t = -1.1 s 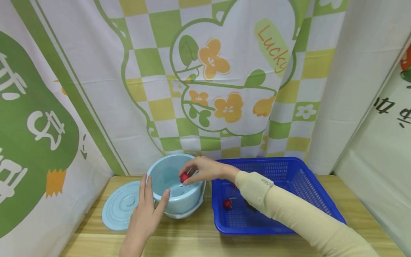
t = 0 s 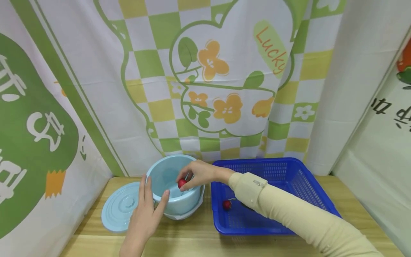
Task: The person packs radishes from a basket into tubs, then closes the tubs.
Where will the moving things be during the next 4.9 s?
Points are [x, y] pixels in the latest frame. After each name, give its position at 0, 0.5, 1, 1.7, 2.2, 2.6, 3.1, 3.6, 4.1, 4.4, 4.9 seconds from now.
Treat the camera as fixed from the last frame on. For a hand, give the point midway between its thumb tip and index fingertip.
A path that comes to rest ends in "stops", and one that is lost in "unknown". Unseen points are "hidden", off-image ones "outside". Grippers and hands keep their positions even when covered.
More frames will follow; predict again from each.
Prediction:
right hand: [182, 186] [182, 187] [183, 188] [181, 187] [184, 183] [191, 178] [208, 172] [220, 181] [224, 191] [227, 196] [228, 201]

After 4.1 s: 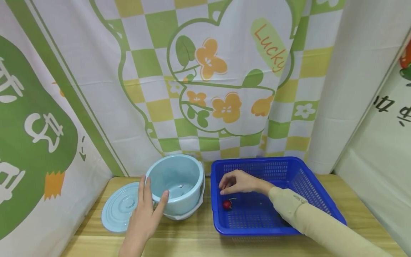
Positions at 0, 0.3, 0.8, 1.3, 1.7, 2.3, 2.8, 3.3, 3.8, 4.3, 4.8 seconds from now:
red radish with thin root: [227, 205] [227, 205] [226, 205] [227, 205] [227, 205] [226, 204] [226, 202] [224, 191] [224, 183] [220, 170] [214, 165]
right hand: [224, 191] [226, 196] [228, 201] [229, 206] [229, 206] [229, 205] [229, 204] [225, 193] [225, 184] [221, 170] [215, 165]

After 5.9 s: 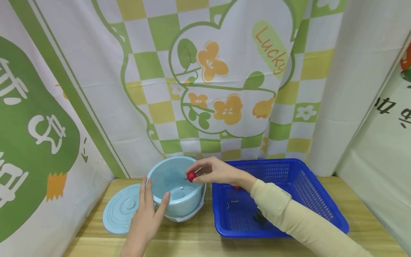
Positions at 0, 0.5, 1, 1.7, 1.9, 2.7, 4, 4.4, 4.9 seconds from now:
red radish with thin root: [191, 176] [186, 182] [184, 183] [182, 188] [182, 187] [183, 189] hidden hidden hidden
right hand: [193, 177] [187, 183] [184, 185] [183, 189] [183, 190] [183, 191] [184, 192] [184, 192] [193, 182]

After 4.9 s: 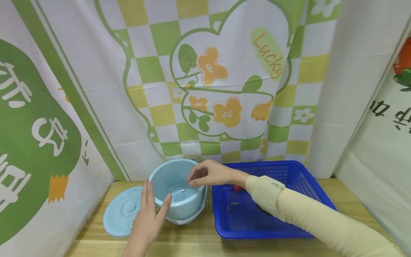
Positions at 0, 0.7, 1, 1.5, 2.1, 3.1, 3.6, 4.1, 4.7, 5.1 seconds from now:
red radish with green stem: hidden [258, 187] [258, 187] [258, 187] [257, 186] [254, 189] [254, 188] [254, 185] [248, 177] [242, 172]
right hand: [193, 183] [223, 184] [235, 187] [246, 181] [253, 188] [253, 189] [253, 190] [252, 185] [247, 177] [242, 173]

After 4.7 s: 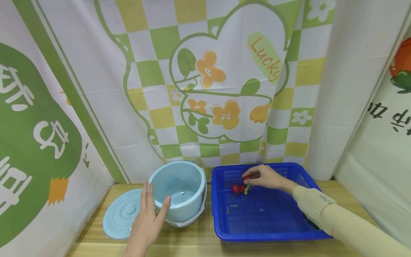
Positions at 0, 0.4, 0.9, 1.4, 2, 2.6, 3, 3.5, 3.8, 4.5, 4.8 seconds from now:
red radish with green stem: [247, 179] [241, 174] [228, 170] [215, 171] [194, 182] [185, 184] [184, 186] [186, 189] stops
right hand: [246, 179] [241, 175] [228, 170] [217, 170] [195, 180] [185, 183] [185, 187] [185, 191] stops

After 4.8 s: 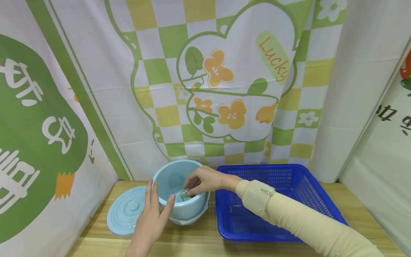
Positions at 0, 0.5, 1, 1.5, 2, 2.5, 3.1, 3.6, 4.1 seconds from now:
right hand: [189, 191] [190, 187] [198, 180] [226, 180] [245, 183] [249, 188] [247, 194] [248, 195] [242, 191]

